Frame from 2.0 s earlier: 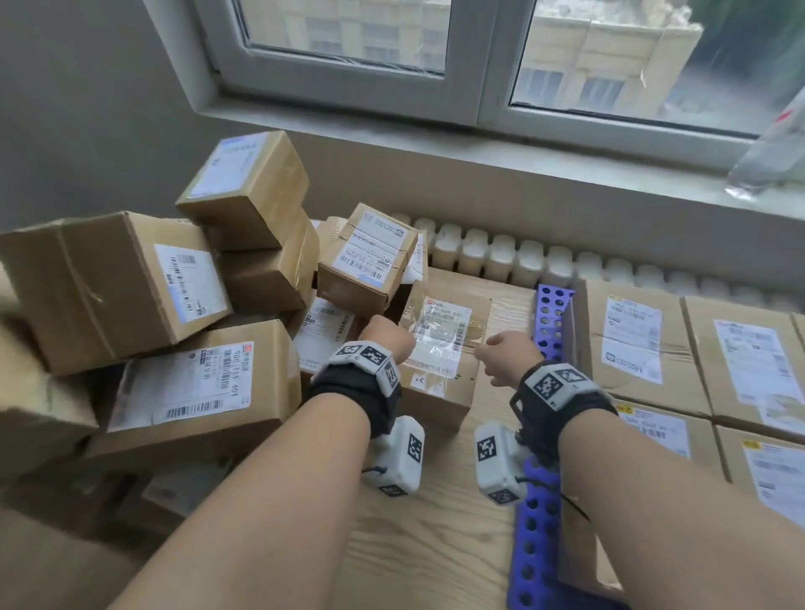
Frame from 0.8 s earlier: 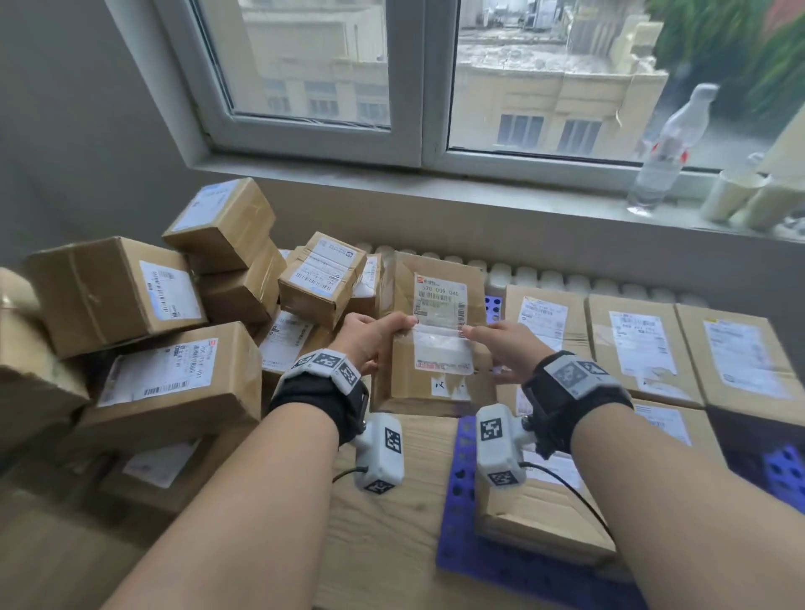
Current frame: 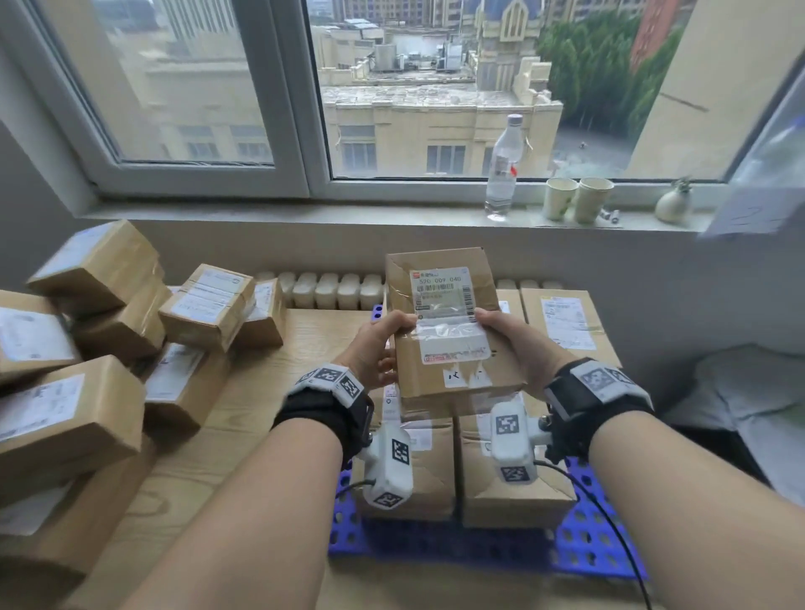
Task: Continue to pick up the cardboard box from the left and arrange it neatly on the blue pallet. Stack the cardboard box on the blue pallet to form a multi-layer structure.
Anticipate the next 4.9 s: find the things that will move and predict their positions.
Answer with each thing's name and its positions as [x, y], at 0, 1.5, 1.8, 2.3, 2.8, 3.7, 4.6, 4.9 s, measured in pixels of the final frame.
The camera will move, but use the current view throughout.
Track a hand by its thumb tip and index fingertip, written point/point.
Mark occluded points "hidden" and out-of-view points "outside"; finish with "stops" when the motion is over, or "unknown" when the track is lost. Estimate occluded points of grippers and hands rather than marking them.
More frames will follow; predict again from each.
flat cardboard box with glossy taped label: [450, 325] [636, 436] [608, 437] [602, 435] [595, 430] [612, 413] hidden hidden
left hand: [415, 324]/[415, 337] [521, 416]/[507, 380] [516, 414]/[508, 382] [426, 396]/[407, 366] [399, 422]/[370, 403] [374, 401]/[377, 392] outside outside
right hand: [475, 313]/[462, 324] [657, 429]/[642, 430] [628, 425]/[617, 427] [618, 416]/[630, 410] [601, 414]/[622, 394] [475, 377]/[469, 385] [39, 379]/[36, 389] outside

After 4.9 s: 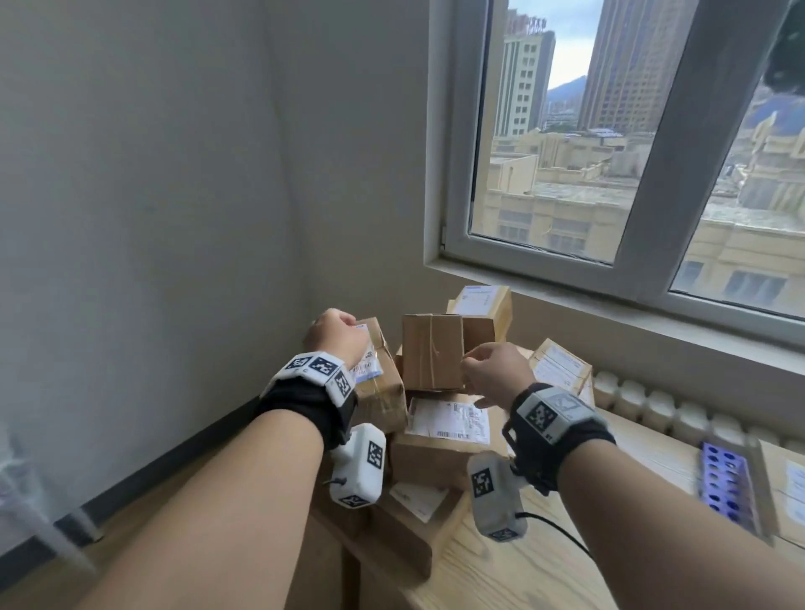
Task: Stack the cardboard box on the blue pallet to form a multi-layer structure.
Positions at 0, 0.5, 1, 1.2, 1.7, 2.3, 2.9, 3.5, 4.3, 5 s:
taped cardboard box with torn blue-marked label: [376, 375] [357, 372] [353, 369] [351, 366] [338, 315] [499, 346] outside outside outside outside
left hand: [358, 333]/[355, 322] [349, 356]/[341, 374] [347, 361]/[343, 374] [335, 352]/[334, 364] [314, 304]/[300, 309] [456, 340]/[480, 334] [804, 453]/[792, 459] outside outside outside
right hand: [466, 358]/[459, 363] [399, 363]/[401, 385] [376, 364]/[388, 378] [375, 356]/[385, 372] [364, 326]/[377, 334] [568, 299]/[631, 311] outside outside outside outside

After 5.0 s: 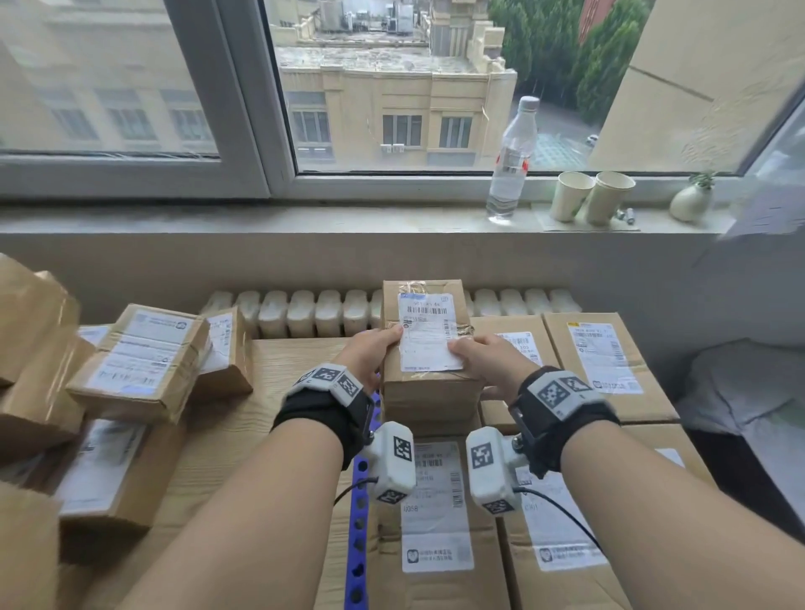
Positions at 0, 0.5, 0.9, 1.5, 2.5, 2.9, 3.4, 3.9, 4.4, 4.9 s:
left hand: [404, 328]/[410, 337] [407, 331]/[412, 338] [406, 322]/[381, 327] [356, 393]/[356, 377] outside outside outside outside outside outside
right hand: [449, 344]/[460, 347] [449, 342]/[459, 346] [462, 326]/[482, 309] [421, 390]/[419, 377] outside outside outside outside outside [12, 502]/[210, 359]

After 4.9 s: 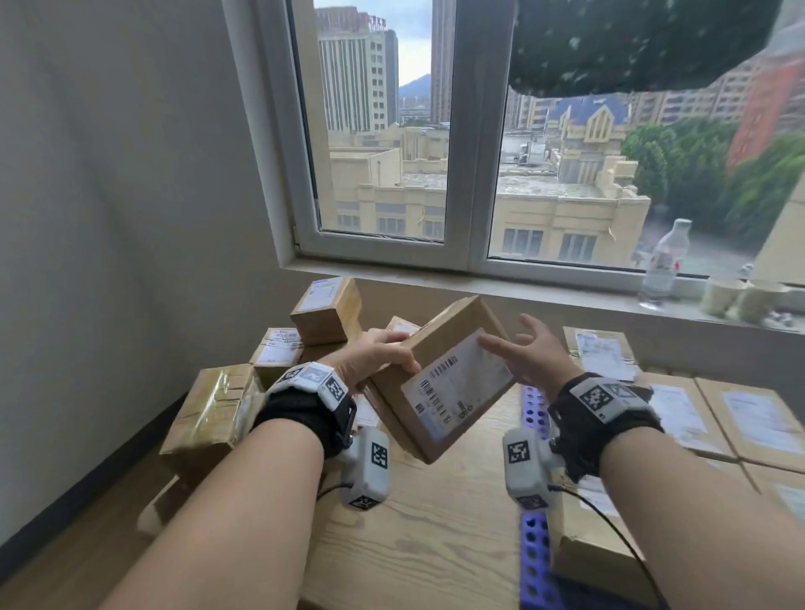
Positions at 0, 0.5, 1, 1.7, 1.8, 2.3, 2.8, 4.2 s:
tall brown cardboard box with white label: [440, 377] [541, 393] [675, 338] [715, 340] [716, 356] [682, 383] [679, 382] [676, 373]
left hand: [421, 368]/[429, 346] [510, 357]/[507, 348] [664, 319]/[582, 312] [624, 310]/[587, 310] [606, 329]/[566, 322] [605, 366]/[564, 371] [608, 367]/[567, 373] [608, 356]/[583, 342]
right hand: [473, 337]/[511, 320] [588, 370]/[573, 383] [745, 356]/[703, 374] [775, 340]/[759, 360] [770, 352]/[756, 374] [724, 381]/[718, 398] [710, 386]/[714, 400] [688, 364]/[685, 347]

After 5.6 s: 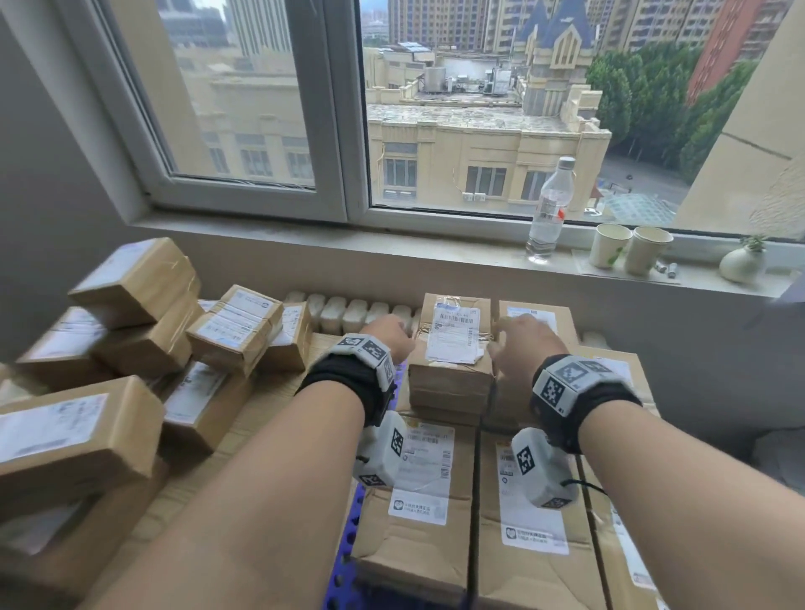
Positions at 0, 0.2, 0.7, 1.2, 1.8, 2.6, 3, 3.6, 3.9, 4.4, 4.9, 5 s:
long cardboard box with wrinkled red-marked label: [73, 443] [73, 443] [73, 443] [73, 443] [73, 443] outside [22, 432] [197, 391] [374, 413] [650, 373] [686, 319] [683, 323]
left hand: [411, 340]/[410, 344] [368, 344]/[368, 341] [128, 380]/[142, 376] outside outside [49, 365]/[62, 394] [88, 378]/[127, 389] [178, 363]/[218, 384] [342, 384]/[362, 397] [602, 347]/[595, 370] [617, 289]/[592, 302] [593, 285]/[566, 288]
right hand: [492, 339]/[493, 328] [437, 341]/[438, 331] [201, 371]/[220, 371] [15, 411]/[41, 405] [47, 482]/[57, 383] [68, 449]/[67, 348] [95, 450]/[138, 349] [212, 381]/[320, 367] [403, 404]/[449, 395] [682, 399]/[665, 403] [718, 338]/[709, 350] [712, 339]/[708, 352]

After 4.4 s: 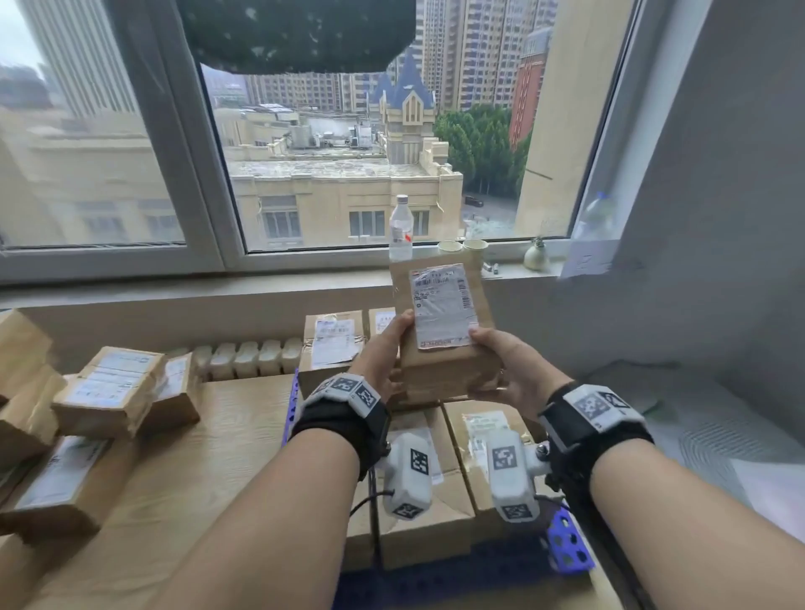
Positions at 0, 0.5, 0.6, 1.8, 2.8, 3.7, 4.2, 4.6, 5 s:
long cardboard box with wrinkled red-marked label: [444, 321] [477, 289] [479, 293] [465, 336] [465, 338] [465, 338] hidden hidden hidden
left hand: [418, 313]/[423, 333] [434, 279]/[426, 293] [420, 280]/[408, 287] [349, 347]/[304, 338] [337, 340]/[324, 323] [236, 456]/[243, 443] outside outside outside
right hand: [465, 332]/[463, 341] [494, 298]/[497, 309] [494, 300]/[500, 311] [463, 344]/[469, 343] [427, 337]/[429, 326] [299, 444]/[303, 457] outside/[6, 576] outside outside

